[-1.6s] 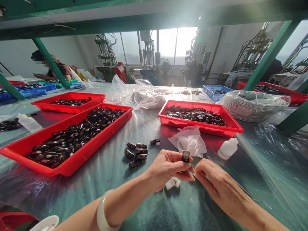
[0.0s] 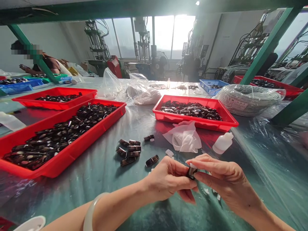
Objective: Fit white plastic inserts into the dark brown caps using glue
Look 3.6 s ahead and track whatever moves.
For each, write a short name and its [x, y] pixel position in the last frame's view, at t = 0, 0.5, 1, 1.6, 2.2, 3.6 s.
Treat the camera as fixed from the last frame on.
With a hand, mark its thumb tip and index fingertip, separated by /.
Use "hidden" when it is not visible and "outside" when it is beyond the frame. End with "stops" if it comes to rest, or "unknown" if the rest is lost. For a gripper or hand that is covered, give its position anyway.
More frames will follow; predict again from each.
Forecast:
white plastic insert: [192, 166] hidden hidden [189, 162] [194, 173] [194, 175]
left hand: [201, 186]/[203, 192] [198, 187]/[199, 194] [196, 188]/[199, 195] [195, 178]/[197, 179] [200, 188]/[200, 189] [196, 189]/[202, 198]
right hand: [196, 176]/[190, 165] [195, 175]/[189, 170] [195, 176]/[189, 175] [210, 180]/[214, 191] [205, 177]/[210, 189] [195, 174]/[191, 177]

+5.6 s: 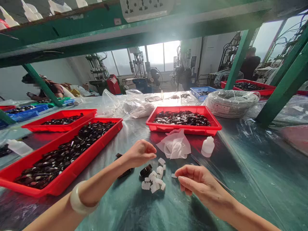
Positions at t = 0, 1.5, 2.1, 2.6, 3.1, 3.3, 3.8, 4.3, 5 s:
dark brown cap: [146, 171] [168, 157] [183, 174] [186, 178] [186, 180] stops
white plastic glue bottle: [208, 147] [208, 147] [197, 156] [196, 158] [196, 161] [197, 161] [198, 162] stops
left hand: [158, 157]/[157, 157] [171, 157]/[172, 155] [186, 179]/[189, 177] [188, 184]/[192, 181] [188, 186]/[193, 186] [187, 185]/[192, 185] [186, 186]/[191, 185] [189, 191]/[195, 191] [188, 191]/[193, 189]
right hand: [175, 177]/[175, 180] [201, 150]/[204, 148] [206, 153]/[192, 145] [202, 155]/[188, 150] [199, 157]/[188, 155] [199, 157]/[189, 156] [203, 157]/[190, 157] [200, 157]/[189, 157] [200, 157]/[189, 158]

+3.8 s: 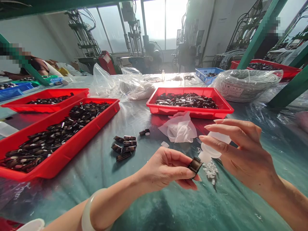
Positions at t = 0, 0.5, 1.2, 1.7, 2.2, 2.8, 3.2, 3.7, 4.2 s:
dark brown cap: [195, 166] [197, 169] [196, 168] [196, 168] [196, 171] [194, 170] [192, 169] [193, 171] [194, 172]
white plastic glue bottle: [213, 146] [211, 148] [212, 148] [213, 147] [212, 148] [210, 149] stops
left hand: [197, 172]/[202, 171] [200, 178]/[206, 177] [199, 178]/[204, 175] [197, 175]/[203, 173] [201, 185]/[197, 168] [204, 187]/[196, 176] [203, 185]/[195, 174] [203, 187]/[195, 175] [204, 190]/[197, 178]

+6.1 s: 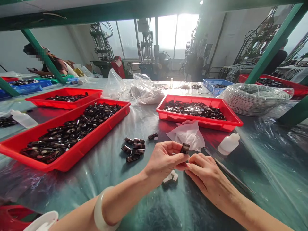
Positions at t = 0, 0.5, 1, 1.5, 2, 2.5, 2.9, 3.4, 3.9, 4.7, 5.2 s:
dark brown cap: [185, 150] [195, 161] [199, 166] [198, 167] [197, 165] [194, 161] [197, 164] [199, 168] [198, 169] [194, 166] [187, 137]
white plastic insert: hidden [204, 156] [201, 159] [199, 161] [198, 158] [196, 157] [199, 160] [202, 163] [201, 163] hidden hidden
left hand: [196, 156]/[189, 153] [206, 168]/[199, 164] [210, 174]/[202, 170] [207, 177]/[201, 173] [205, 174]/[200, 170] [201, 170]/[197, 167] [204, 173]/[200, 169] [207, 178]/[201, 173] [204, 177]/[201, 174] [199, 173]/[197, 174] [196, 143]/[191, 143]
right hand: [187, 168]/[186, 174] [208, 158]/[205, 153] [204, 164]/[199, 160] [204, 171]/[196, 163] [206, 169]/[196, 161] [212, 155]/[208, 159] [209, 158]/[208, 166] [206, 160]/[204, 166] [206, 162]/[203, 169] [200, 168]/[193, 162] [202, 164]/[194, 154]

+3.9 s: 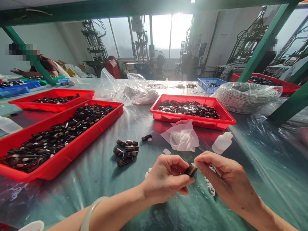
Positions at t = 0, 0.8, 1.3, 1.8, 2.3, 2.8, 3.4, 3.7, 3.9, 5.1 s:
dark brown cap: [191, 171] [187, 168] [180, 139] hidden hidden hidden hidden hidden hidden hidden
dark brown cap: [147, 137] [147, 137] [147, 137] [147, 137] [150, 134] [188, 164] [188, 159] [185, 159] [184, 160] [184, 162]
metal tweezers: [223, 179] [223, 179] [223, 179] [223, 179] [223, 179] [223, 179] [223, 179] [223, 179] [223, 179] [213, 165]
left hand: [197, 180]/[193, 177] [192, 176]/[190, 176] [189, 144]/[183, 144] [170, 125]/[169, 125] [147, 138]/[154, 139] [189, 166]/[191, 159] [190, 153]/[185, 170] [189, 152]/[181, 169] [188, 152]/[180, 169] [188, 157]/[189, 169]
right hand: [199, 163]/[196, 171] [193, 170]/[185, 165] [194, 166]/[187, 155] [194, 167]/[185, 162] [195, 167]/[187, 163] [192, 169]/[189, 172] [190, 173]/[188, 168] [216, 153]/[217, 145] [217, 150]/[219, 143] [220, 170]/[221, 177]

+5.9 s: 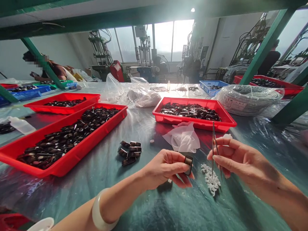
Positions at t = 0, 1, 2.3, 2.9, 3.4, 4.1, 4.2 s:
dark brown cap: [188, 166] [194, 181] [192, 176] [192, 176] [190, 170] [194, 173] [195, 174]
metal tweezers: [215, 151] [241, 155] [245, 175] [247, 160] [246, 159] [232, 148] [231, 148]
left hand: [194, 166]/[194, 171] [196, 183]/[205, 187] [193, 175]/[202, 182] [193, 176]/[201, 182] [192, 172]/[202, 174] [196, 165]/[205, 176] [198, 168]/[206, 177]
right hand: [213, 154]/[213, 146] [213, 167]/[213, 161] [214, 175]/[213, 172] [220, 161]/[218, 162] [215, 162]/[211, 163] [212, 156]/[213, 155] [211, 156]/[212, 156]

